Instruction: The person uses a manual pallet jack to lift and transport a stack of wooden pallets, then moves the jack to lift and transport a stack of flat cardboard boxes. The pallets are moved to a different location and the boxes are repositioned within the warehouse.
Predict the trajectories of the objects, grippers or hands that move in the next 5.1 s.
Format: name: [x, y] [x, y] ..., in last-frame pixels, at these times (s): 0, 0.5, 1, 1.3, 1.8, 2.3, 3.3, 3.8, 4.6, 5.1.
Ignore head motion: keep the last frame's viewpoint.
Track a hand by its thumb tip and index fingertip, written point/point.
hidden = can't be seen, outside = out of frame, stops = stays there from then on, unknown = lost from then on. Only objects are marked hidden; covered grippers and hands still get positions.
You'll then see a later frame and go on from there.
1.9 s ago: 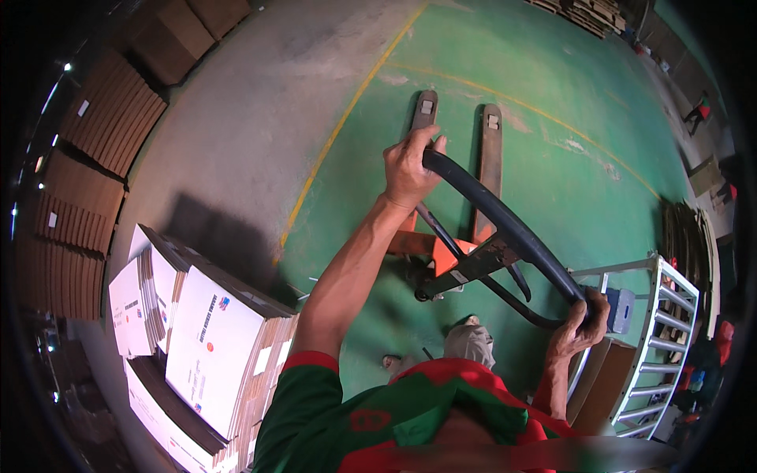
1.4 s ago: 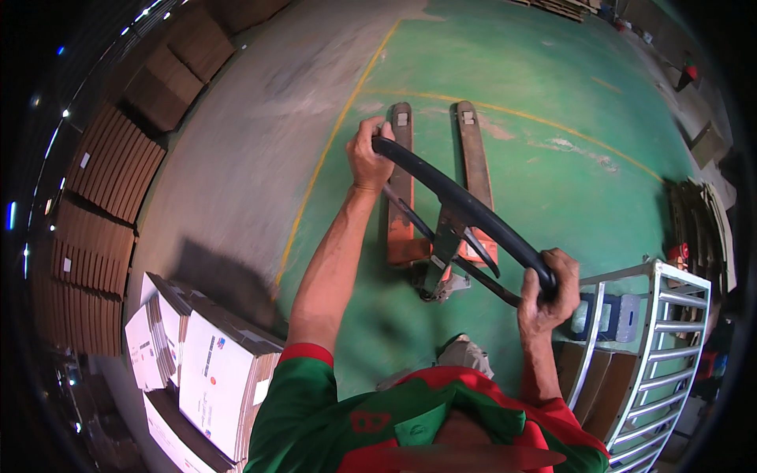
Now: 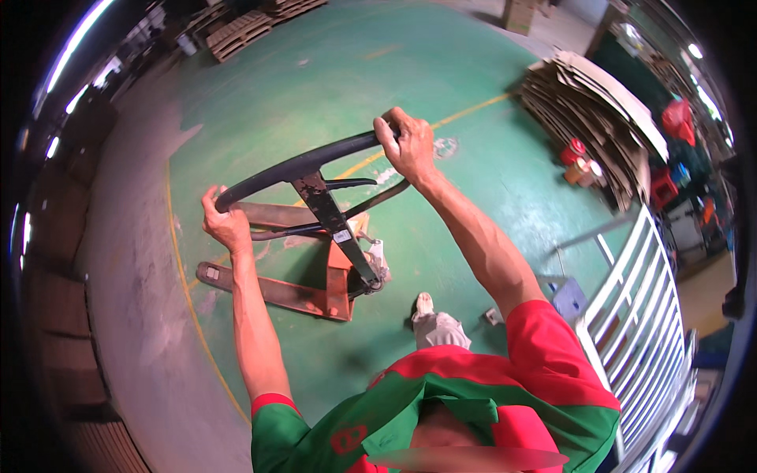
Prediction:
orange manual pallet jack: [341, 258] [329, 247] [330, 232] [319, 183] [289, 162] [231, 214] [221, 168] [192, 162] [152, 159] [141, 184]
left hand: [225, 185]/[218, 186] [229, 173]/[221, 174] [268, 150]/[260, 148] [266, 118]/[259, 115] [241, 119]/[235, 113] [202, 155]/[193, 148] [168, 133]/[159, 130] [148, 134]/[141, 132] [118, 168]/[111, 167] [110, 187]/[104, 187]
right hand: [375, 122]/[386, 125] [377, 97]/[385, 105] [400, 68]/[400, 77] [377, 43]/[377, 51] [336, 44]/[340, 55] [290, 61]/[293, 73] [224, 42]/[226, 53] [189, 58]/[191, 66] [135, 107]/[138, 113] [121, 131]/[125, 137]

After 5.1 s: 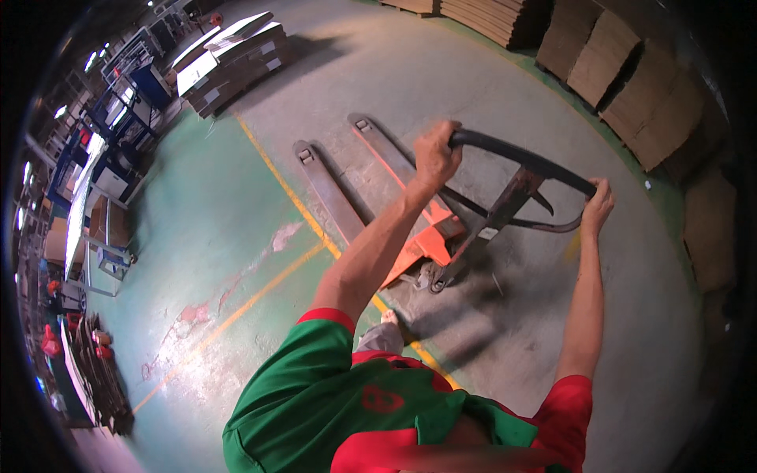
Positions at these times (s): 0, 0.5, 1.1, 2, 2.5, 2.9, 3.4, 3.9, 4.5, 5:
orange manual pallet jack: [431, 242] [446, 144] [445, 76] [385, 25] [356, 25] [312, 33] [273, 35] [251, 31] [200, 72] [216, 40]
left hand: [459, 141]/[460, 125] [464, 67]/[463, 53] [418, 32]/[414, 24] [378, 19]/[369, 16] [311, 37]/[304, 32] [261, 47]/[255, 42] [220, 54]/[216, 49] [192, 56]/[189, 53] [168, 75]/[166, 73] [186, 40]/[184, 39]
right hand: [606, 178]/[593, 181] [583, 85]/[573, 91] [504, 17]/[497, 25] outside outside/[322, 7] outside/[303, 10] [281, 2]/[278, 11] [255, 4]/[253, 11] [219, 26]/[220, 34] [235, 1]/[235, 8]

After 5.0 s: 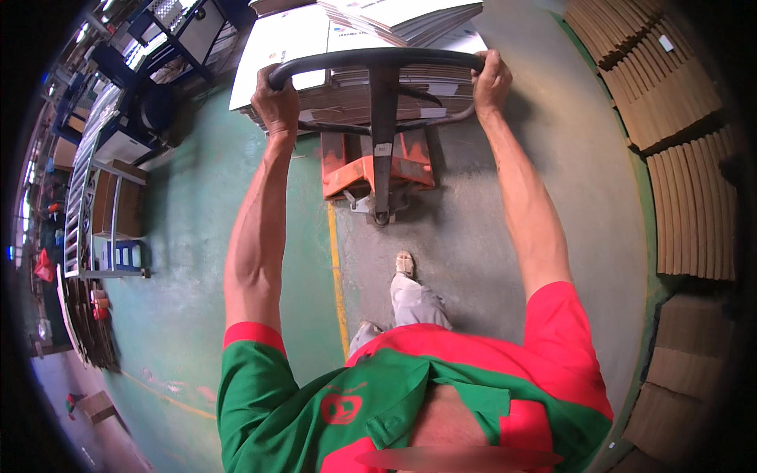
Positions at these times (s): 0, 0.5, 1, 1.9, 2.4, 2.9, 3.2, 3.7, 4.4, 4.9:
orange manual pallet jack: [378, 171] [348, 117] [278, 196] [342, 183] [337, 200] [328, 204] [334, 197] [319, 199] [393, 173] [413, 203]
stack of flat white cardboard boxes: [361, 57] [361, 57] [361, 57] [329, 102] [323, 115] [312, 123] [318, 116] [300, 126] [384, 80] [434, 129]
left hand: [284, 72]/[278, 66] [273, 59]/[267, 53] [271, 287]/[261, 283] [328, 362]/[328, 358] [308, 309]/[303, 304] [313, 319]/[309, 308] [313, 320]/[308, 312] [312, 322]/[309, 306] [342, 352]/[343, 339] [347, 322]/[340, 315]
right hand: [493, 51]/[472, 58] [457, 26]/[438, 34] [426, 295]/[414, 284] [388, 358]/[396, 355] [390, 318]/[405, 311] [386, 317]/[398, 308] [390, 326]/[401, 318] [383, 309]/[395, 303] [411, 332]/[421, 320] [415, 315]/[429, 313]

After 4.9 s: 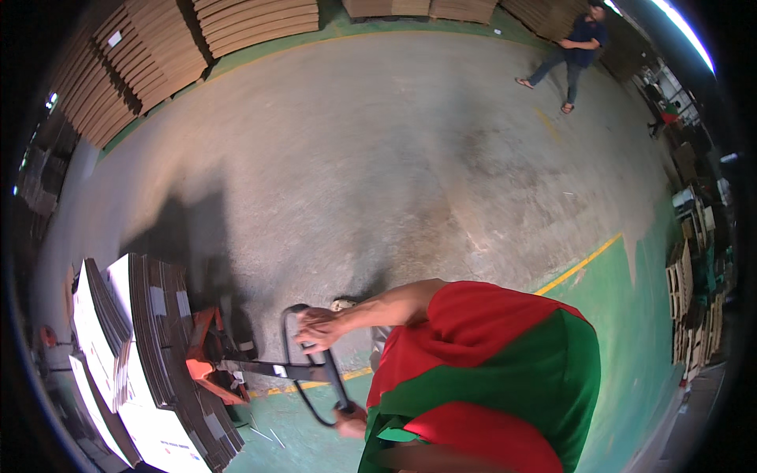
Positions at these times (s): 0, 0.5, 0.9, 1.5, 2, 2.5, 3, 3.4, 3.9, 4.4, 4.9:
orange manual pallet jack: [206, 367] [202, 382] [205, 405] [234, 455] [254, 472] [254, 449] outside [271, 463] [250, 453] [240, 469] [238, 443]
stack of flat white cardboard boxes: [144, 361] [144, 383] [155, 423] outside outside outside outside outside outside outside outside
left hand: [346, 403]/[340, 409] [282, 443]/[265, 444] [391, 408]/[383, 409] [357, 445]/[348, 447] [336, 457]/[325, 458] [420, 416]/[416, 416] [361, 455]/[353, 458] [411, 425]/[404, 425] [407, 424]/[402, 426] [312, 462]/[296, 465] [398, 425]/[387, 426]
right hand: [309, 354]/[308, 337] [239, 396]/[237, 373] [363, 375]/[362, 361] [325, 401]/[321, 389] [301, 417]/[296, 405] [396, 380]/[393, 371] [324, 407]/[322, 397] [381, 388]/[377, 377] [382, 385]/[381, 375] [270, 414]/[270, 402] [367, 393]/[362, 380]

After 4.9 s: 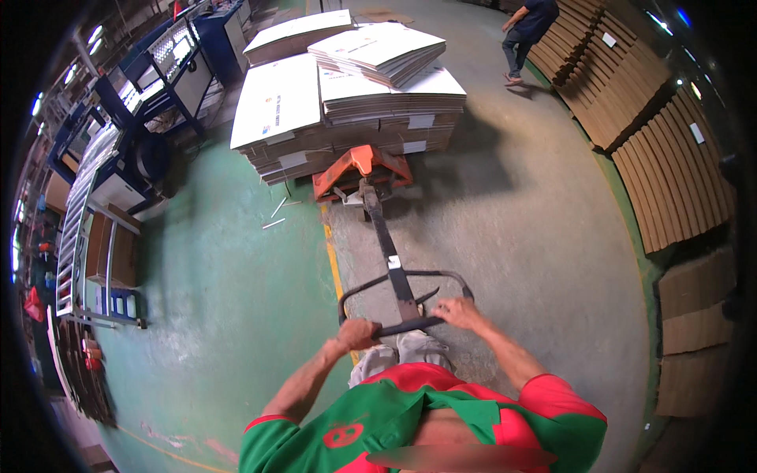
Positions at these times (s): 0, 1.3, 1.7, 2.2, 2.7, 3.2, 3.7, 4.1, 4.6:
orange manual pallet jack: [363, 164] [368, 159] [376, 159] [378, 160] [385, 154] [374, 160] [326, 208] [323, 233] [332, 293]
stack of flat white cardboard boxes: [343, 95] [353, 93] [361, 95] [363, 96] [373, 93] [357, 98] [294, 141] [292, 177] [291, 247]
left hand: [377, 340]/[373, 329] [378, 346]/[376, 342] [369, 251]/[366, 237] [382, 333]/[374, 325] [384, 326]/[382, 323] [360, 246]/[363, 234] [359, 343]/[355, 339] [361, 353]/[360, 354] [368, 374]/[367, 376]
right hand: [432, 310]/[438, 305] [422, 328]/[431, 324] [434, 228]/[444, 224] [431, 305]/[439, 303] [432, 309]/[443, 305] [428, 226]/[439, 223] [415, 321]/[421, 320] [412, 334]/[424, 331] [408, 368]/[419, 359]

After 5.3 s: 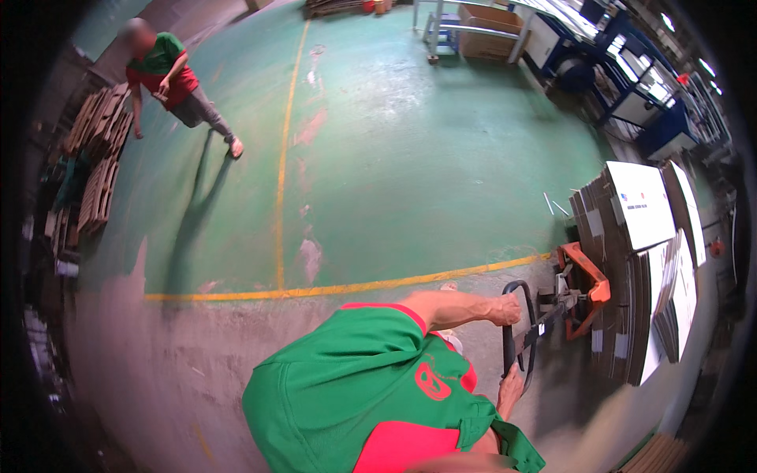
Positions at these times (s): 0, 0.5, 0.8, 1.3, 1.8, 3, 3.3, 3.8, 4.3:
orange manual pallet jack: [591, 292] [572, 294] [577, 274] [662, 284] [673, 376] [643, 361] [647, 365] [626, 386] [604, 439]
stack of flat white cardboard boxes: [639, 270] [632, 257] [632, 237] [697, 263] [701, 366] [693, 341] [701, 341] [687, 366] [676, 419]
left hand: [506, 319]/[505, 318] [485, 331]/[486, 330] [487, 326]/[489, 325] [566, 318]/[565, 315] [598, 391]/[601, 383] [528, 333]/[537, 326] [523, 335]/[529, 328] [484, 350]/[498, 339] [471, 385]/[485, 387]
right hand: [515, 365]/[508, 374] [496, 382]/[487, 394] [495, 378]/[492, 390] [581, 369]/[570, 383] [605, 424]/[591, 431] [547, 390]/[530, 400] [543, 394]/[524, 406] [503, 423]/[490, 429] outside

